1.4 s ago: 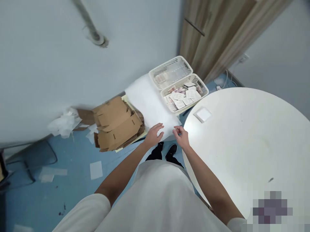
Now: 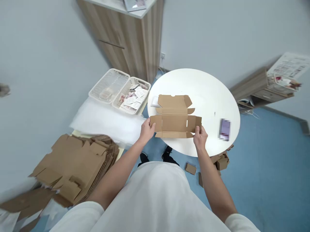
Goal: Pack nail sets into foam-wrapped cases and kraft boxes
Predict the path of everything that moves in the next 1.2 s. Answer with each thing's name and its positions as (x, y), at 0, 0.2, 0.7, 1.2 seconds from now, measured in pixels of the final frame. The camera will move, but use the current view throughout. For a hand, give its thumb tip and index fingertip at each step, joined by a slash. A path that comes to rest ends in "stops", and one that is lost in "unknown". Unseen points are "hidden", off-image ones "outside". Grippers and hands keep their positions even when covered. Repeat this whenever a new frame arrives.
flat kraft box blank: (174, 118) (191, 120) (195, 117) (192, 117)
left hand: (154, 124)/(154, 120) (171, 121)/(172, 118) (183, 138)/(184, 125) (183, 132)/(187, 119)
right hand: (198, 127)/(194, 126) (209, 130)/(204, 132) (203, 121)/(206, 118) (201, 121)/(198, 122)

